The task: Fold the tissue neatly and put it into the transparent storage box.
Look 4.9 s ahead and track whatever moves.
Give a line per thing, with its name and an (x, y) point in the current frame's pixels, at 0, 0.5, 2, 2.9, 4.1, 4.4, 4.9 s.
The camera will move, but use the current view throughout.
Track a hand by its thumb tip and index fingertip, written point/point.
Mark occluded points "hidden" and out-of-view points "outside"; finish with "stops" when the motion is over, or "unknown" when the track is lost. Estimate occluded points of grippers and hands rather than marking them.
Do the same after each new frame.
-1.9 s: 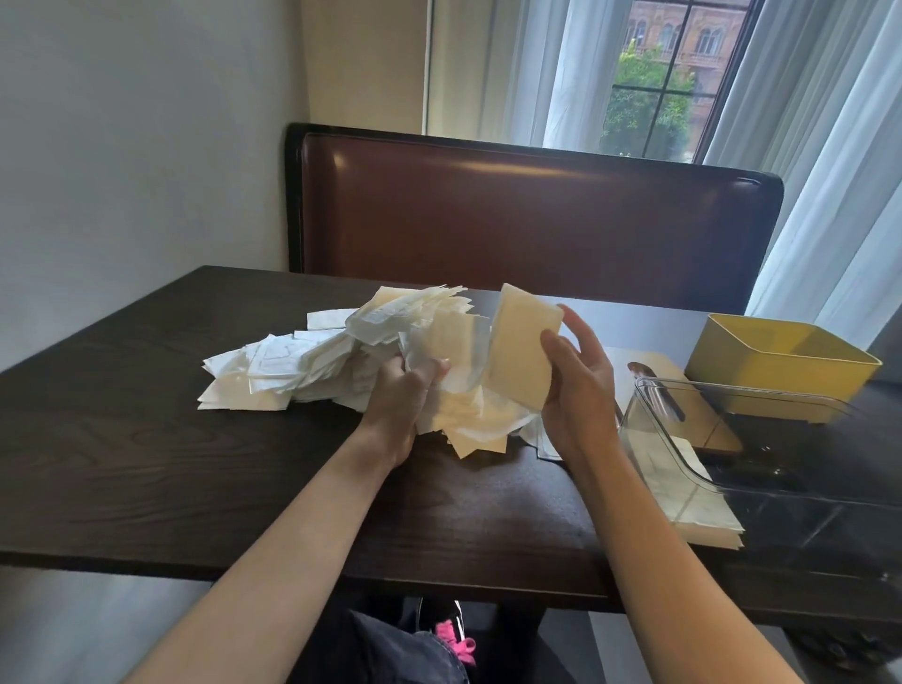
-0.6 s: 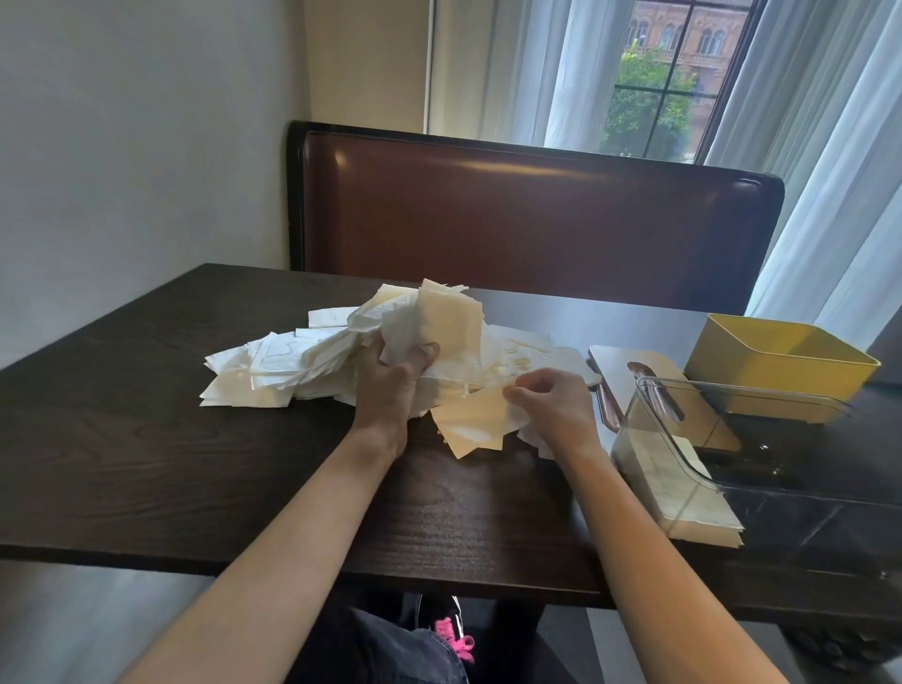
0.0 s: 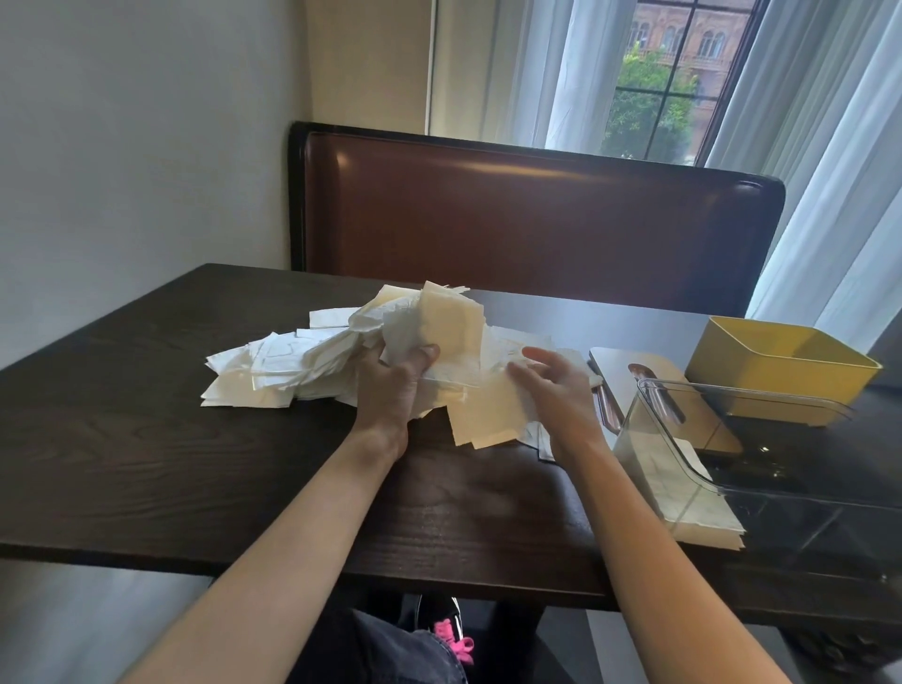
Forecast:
stack of white tissues: (438, 334) (442, 340) (481, 387) (505, 425) (519, 457) (493, 443) (515, 449)
folded white tissue: (489, 410) (498, 405) (500, 377) hidden hidden hidden hidden
left hand: (438, 346)/(420, 329) (443, 346)/(423, 331) (499, 390)/(473, 344) (495, 399)/(486, 366) (482, 380)/(482, 374) (439, 363)/(441, 363) (473, 393)/(480, 386)
right hand: (511, 365)/(518, 349) (520, 354)/(530, 346) (542, 345)/(538, 323) (511, 432)/(528, 385) (554, 377)/(524, 397) (490, 444)/(501, 405) (501, 449)/(533, 389)

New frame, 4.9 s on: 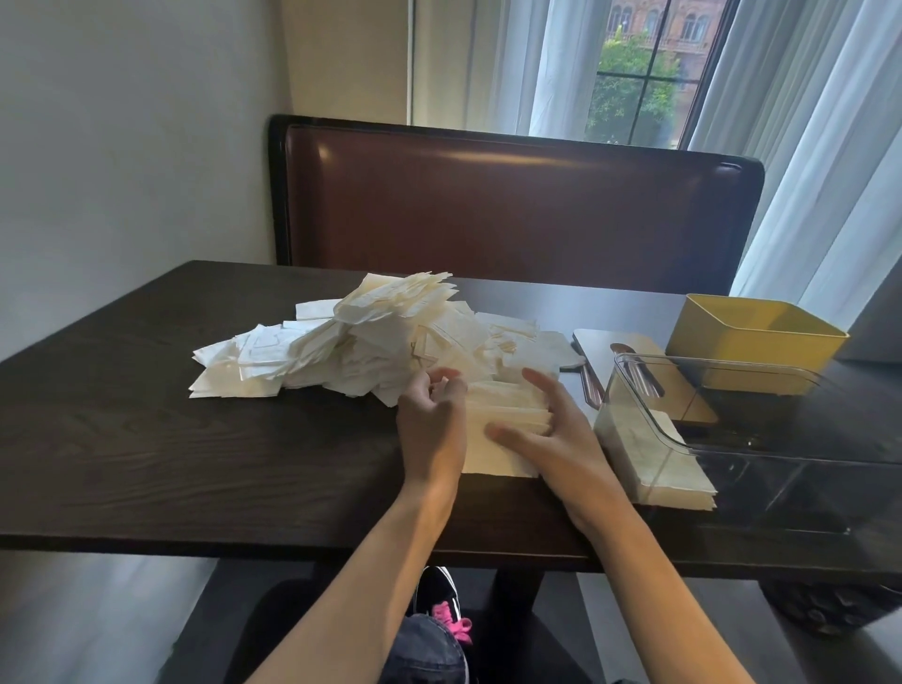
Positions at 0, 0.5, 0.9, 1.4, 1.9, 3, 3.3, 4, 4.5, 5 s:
stack of white tissues: (498, 427) (499, 419) (491, 427) (498, 437) (506, 424) (506, 442) (492, 423) (491, 364) (521, 379) (622, 322)
left hand: (456, 375)/(463, 368) (458, 366)/(465, 364) (452, 377)/(464, 369) (460, 377)/(462, 363) (480, 371)/(487, 373) (464, 369)/(477, 371) (433, 346)/(459, 360) (490, 353)/(489, 349) (512, 357)/(527, 353) (587, 298)/(596, 315)
right hand: (484, 427)/(514, 369) (508, 406)/(518, 364) (510, 369)/(521, 363) (525, 369)/(519, 371) (552, 346)/(530, 361) (539, 378)/(509, 393) (529, 368)/(505, 398) (538, 327)/(515, 359) (534, 341)/(522, 342) (630, 294)/(611, 319)

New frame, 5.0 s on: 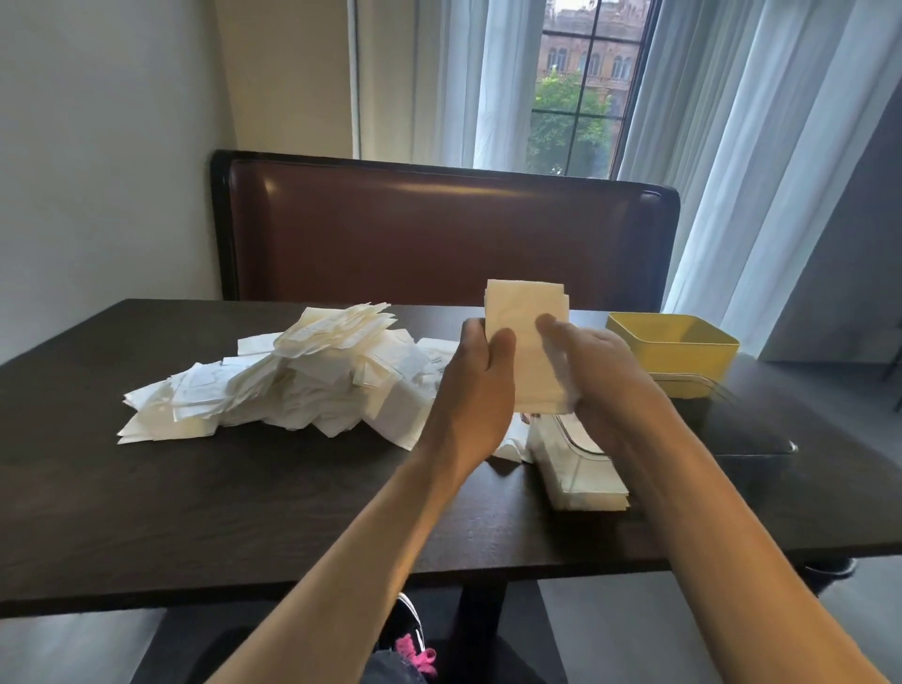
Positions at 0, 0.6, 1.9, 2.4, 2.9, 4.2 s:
stack of white tissues: (527, 346) (655, 396) (639, 458) stops
stack of white tissues: hidden hidden hidden hidden (484, 435) (470, 473)
left hand: (499, 325)/(509, 340) (565, 332)/(563, 339) (553, 339)/(570, 349) (501, 306)/(520, 321) (401, 334)/(439, 350) (391, 379)/(424, 401)
right hand: (537, 320)/(522, 343) (639, 374)/(646, 394) (620, 372)/(622, 414) (611, 301)/(578, 327) (479, 365)/(459, 371) (453, 448)/(454, 446)

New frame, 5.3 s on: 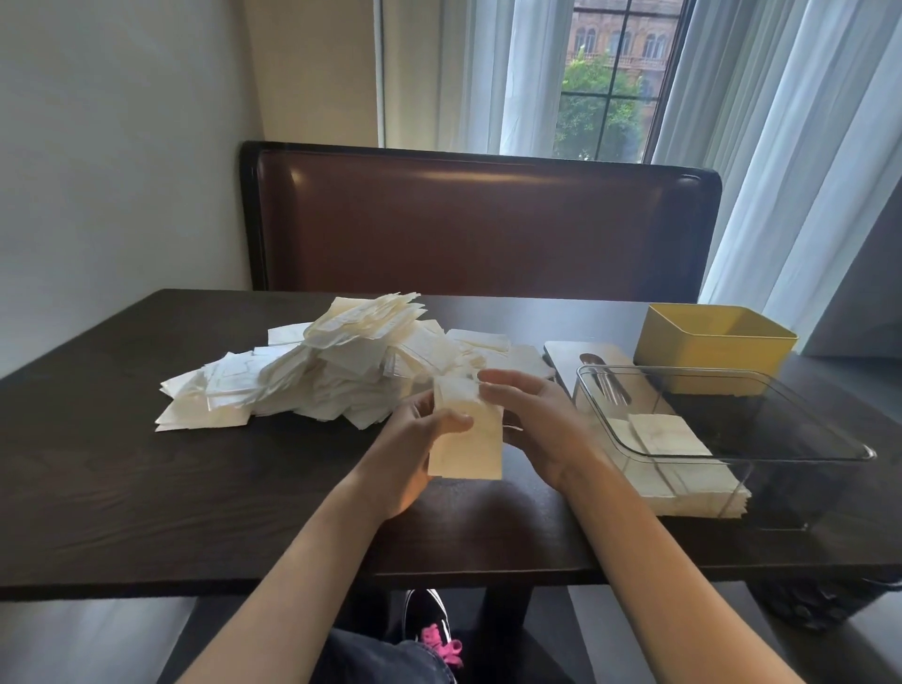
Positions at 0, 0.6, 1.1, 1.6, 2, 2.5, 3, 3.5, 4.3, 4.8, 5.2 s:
stack of white tissues: (467, 430) (399, 407) (400, 428) (421, 418) (431, 423) (439, 380) (430, 381) (422, 383) (442, 405) (428, 393) (428, 395)
left hand: (474, 423)/(487, 394) (408, 390)/(428, 383) (392, 383)/(419, 388) (383, 363)/(444, 375) (412, 385)/(460, 396) (436, 338)/(462, 349) (425, 342)/(453, 355) (422, 346)/(445, 355) (435, 347)/(475, 374) (423, 348)/(454, 361) (426, 350)/(453, 365)
right hand: (479, 387)/(474, 376) (453, 429)/(469, 433) (478, 413)/(494, 417) (439, 427)/(446, 422) (447, 431)/(442, 420) (502, 356)/(509, 346) (485, 381)/(480, 380) (492, 363)/(496, 351) (464, 366)/(457, 354) (484, 369)/(492, 358) (499, 361)/(495, 362)

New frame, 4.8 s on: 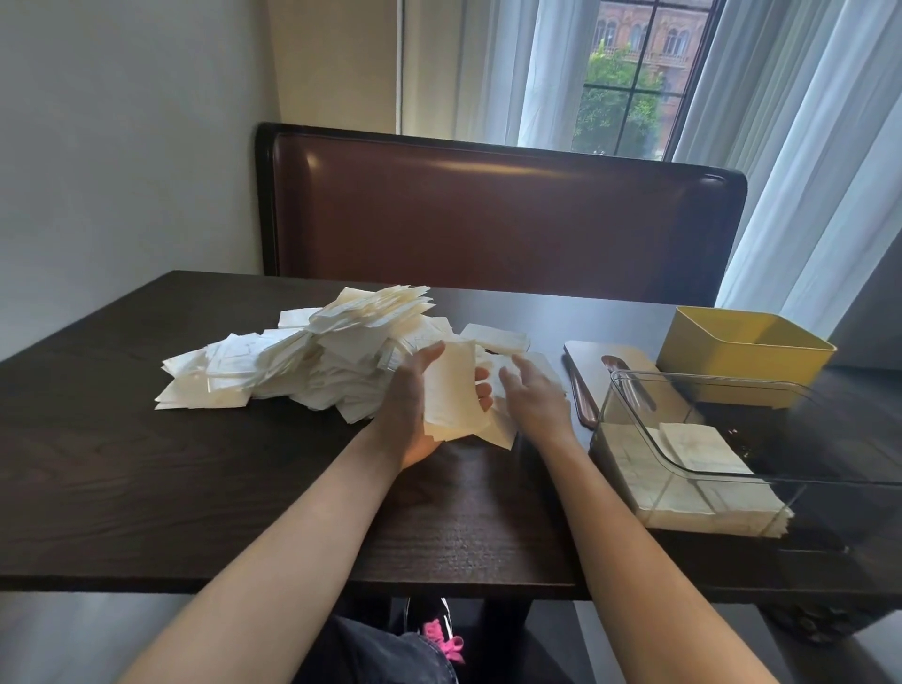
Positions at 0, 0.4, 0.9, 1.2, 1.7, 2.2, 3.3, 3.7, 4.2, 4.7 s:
stack of white tissues: (452, 391) (451, 393) (466, 399) (470, 400) (442, 377) (436, 379) (472, 396) (444, 386) (386, 384) (395, 392)
left hand: (447, 343)/(477, 358) (449, 346)/(475, 362) (460, 340)/(492, 356) (455, 337)/(500, 362) (432, 345)/(466, 339) (434, 341)/(453, 342) (475, 357)/(496, 367) (439, 352)/(469, 350) (378, 349)/(411, 338) (391, 349)/(418, 350)
right hand: (505, 367)/(512, 356) (522, 360)/(518, 361) (491, 356)/(495, 340) (491, 358)/(485, 353) (483, 380)/(504, 368) (496, 380)/(505, 357) (501, 354)/(497, 344) (510, 351)/(504, 341) (444, 339)/(459, 322) (471, 369)/(474, 378)

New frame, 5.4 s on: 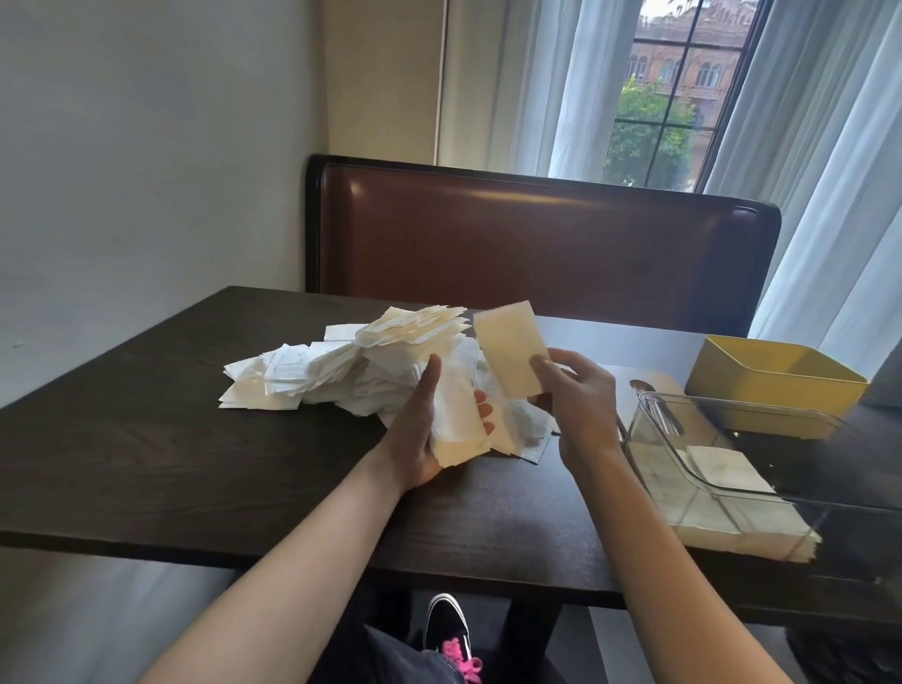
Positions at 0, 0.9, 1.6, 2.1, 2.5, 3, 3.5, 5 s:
stack of white tissues: (457, 416) (457, 416) (468, 416) (474, 422) (477, 424) (460, 397) (466, 403) (466, 402)
folded white tissue: hidden hidden hidden hidden hidden (515, 409) (540, 333) hidden
left hand: (438, 355)/(482, 375) (459, 377)/(478, 380) (429, 361)/(494, 378) (476, 390)/(498, 393) (475, 396)/(494, 397) (452, 373)/(463, 363) (453, 374)/(452, 377) (458, 381)/(459, 382)
right hand: (540, 360)/(536, 353) (506, 396)/(509, 382) (490, 362)/(484, 363) (501, 371)/(499, 358) (499, 374)/(490, 360) (506, 407)/(527, 387) (541, 342)/(537, 336) (524, 422)/(537, 422)

